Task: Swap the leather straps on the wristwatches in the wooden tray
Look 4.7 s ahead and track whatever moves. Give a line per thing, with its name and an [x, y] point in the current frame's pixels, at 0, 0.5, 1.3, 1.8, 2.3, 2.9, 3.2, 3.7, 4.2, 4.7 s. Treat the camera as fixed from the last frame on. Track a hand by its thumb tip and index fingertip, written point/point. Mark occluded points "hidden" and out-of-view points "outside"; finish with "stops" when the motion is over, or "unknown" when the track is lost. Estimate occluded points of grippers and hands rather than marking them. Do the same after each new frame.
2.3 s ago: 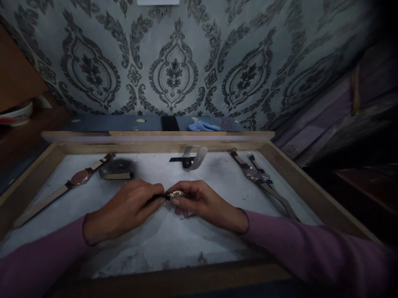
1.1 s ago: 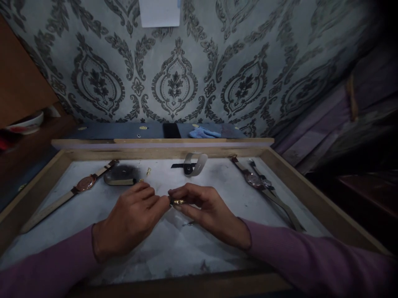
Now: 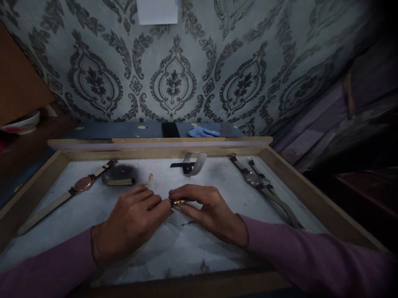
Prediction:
gold watch with black strap and gold clasp: [177, 202] [176, 204] [174, 213] [172, 213] [174, 232] [173, 212] [175, 207] [176, 205] [175, 198] [175, 193]
left hand: [169, 206]/[163, 213] [173, 213]/[166, 213] [166, 209]/[167, 220] [165, 211]/[163, 220] [159, 190]/[156, 195] [169, 209]/[171, 217] [172, 218]/[171, 215] [173, 215]/[171, 211] [169, 201]/[167, 198] [166, 199]/[166, 200]
right hand: [175, 205]/[169, 200] [175, 207]/[169, 205] [173, 218]/[171, 216] [172, 217]/[171, 217] [177, 245]/[174, 242] [174, 218]/[178, 207] [173, 213]/[180, 203] [174, 206]/[178, 202] [174, 212]/[168, 195] [175, 198]/[166, 195]

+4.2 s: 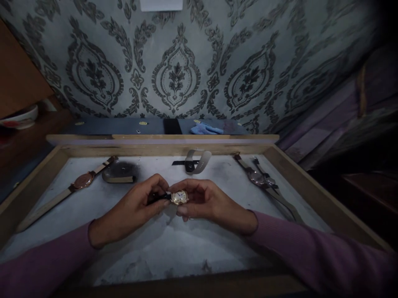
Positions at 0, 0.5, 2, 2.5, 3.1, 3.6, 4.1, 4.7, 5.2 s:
left hand: [171, 201]/[169, 197] [168, 198]/[168, 200] [160, 205]/[160, 215] [164, 204]/[168, 213] [163, 199]/[175, 198] [170, 205]/[171, 213] [170, 211]/[171, 223] [175, 211]/[174, 221] [166, 202]/[166, 213]
right hand: [177, 212]/[170, 194] [178, 198]/[169, 195] [170, 208]/[177, 209] [170, 204]/[175, 204] [169, 206]/[176, 206] [169, 210]/[177, 206] [175, 215]/[175, 212] [171, 212]/[176, 208] [177, 209]/[174, 201]

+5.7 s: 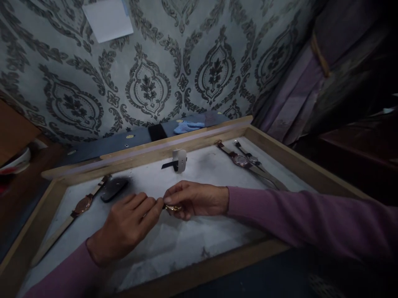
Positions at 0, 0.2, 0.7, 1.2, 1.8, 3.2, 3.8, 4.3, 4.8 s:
gold watch with black strap and gold clasp: [171, 208] [172, 209] [172, 199] [167, 198] [167, 197] [155, 204] [147, 208] [154, 211] [154, 211]
curved dark leather strap: [115, 190] [115, 190] [115, 190] [115, 190] [115, 190] [115, 190] [119, 184] [149, 191] [165, 203]
left hand: [157, 209]/[163, 203] [156, 210]/[163, 202] [163, 202]/[166, 205] [161, 198]/[161, 204] [161, 198]/[159, 202] [151, 207]/[151, 213] [119, 190]/[119, 189] [149, 196]/[149, 199] [170, 207]/[159, 220]
right hand: [164, 203]/[168, 206] [164, 206]/[168, 209] [165, 204]/[167, 202] [160, 197]/[163, 198] [162, 190]/[163, 193] [170, 213]/[154, 210] [169, 212]/[153, 211] [156, 200]/[153, 204] [163, 202]/[168, 200]

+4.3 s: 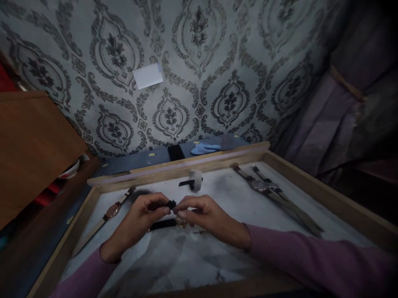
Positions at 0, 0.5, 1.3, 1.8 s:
gold watch with black strap and gold clasp: [174, 222] [174, 222] [181, 219] [182, 219]
curved dark leather strap: [169, 204] [182, 217] [213, 224] hidden
left hand: [171, 208]/[169, 211] [187, 220]/[177, 230] [181, 231]/[185, 218] [184, 223]/[186, 219]
right hand: [176, 212]/[173, 216] [182, 214]/[186, 214] [196, 212]/[199, 214] [197, 219]/[197, 223]

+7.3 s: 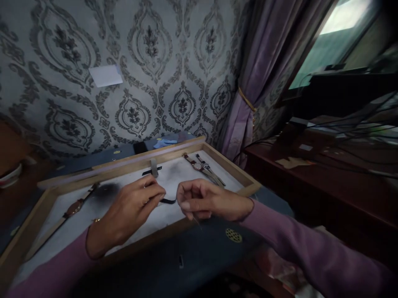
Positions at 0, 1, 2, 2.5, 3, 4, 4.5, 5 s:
flat black leather strap: [150, 171] [150, 171] [150, 171] [150, 171] [150, 171] [150, 171] [151, 171] [165, 163]
smartwatch with grey band: [154, 169] [154, 169] [154, 169] [154, 169] [154, 169] [154, 169] [152, 168] [145, 170]
left hand: [162, 193]/[166, 200] [140, 195]/[143, 201] [132, 189]/[132, 193] [133, 195]/[133, 201] [135, 193]/[133, 202] [142, 195]/[140, 202] [135, 191]/[135, 196] [132, 192]/[134, 196]
right hand: [180, 209]/[183, 207] [139, 189]/[144, 194] [141, 194]/[142, 201] [147, 191]/[147, 199] [146, 196]/[150, 204] [165, 166]/[162, 168] [159, 170]/[155, 171] [171, 168]/[169, 168]

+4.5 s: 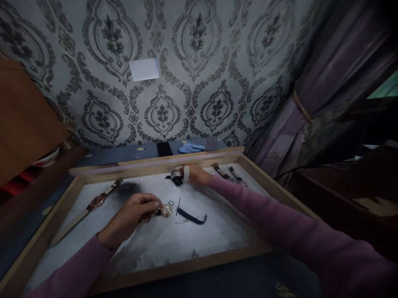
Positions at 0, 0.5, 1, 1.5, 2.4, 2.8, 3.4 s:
flat black leather strap: [174, 176] [193, 171] [186, 206] [173, 199] [171, 208] [170, 202] [168, 204]
left hand: [163, 205]/[161, 209] [161, 206]/[161, 209] [169, 209]/[169, 216] [163, 214]/[165, 220] [164, 211]/[160, 224] [152, 198]/[154, 205] [159, 206]/[158, 217]
right hand: [184, 178]/[180, 177] [201, 179]/[198, 178] [184, 221]/[190, 210] [176, 214]/[178, 220] [164, 213]/[169, 223] [162, 205]/[169, 214] [163, 205]/[170, 217]

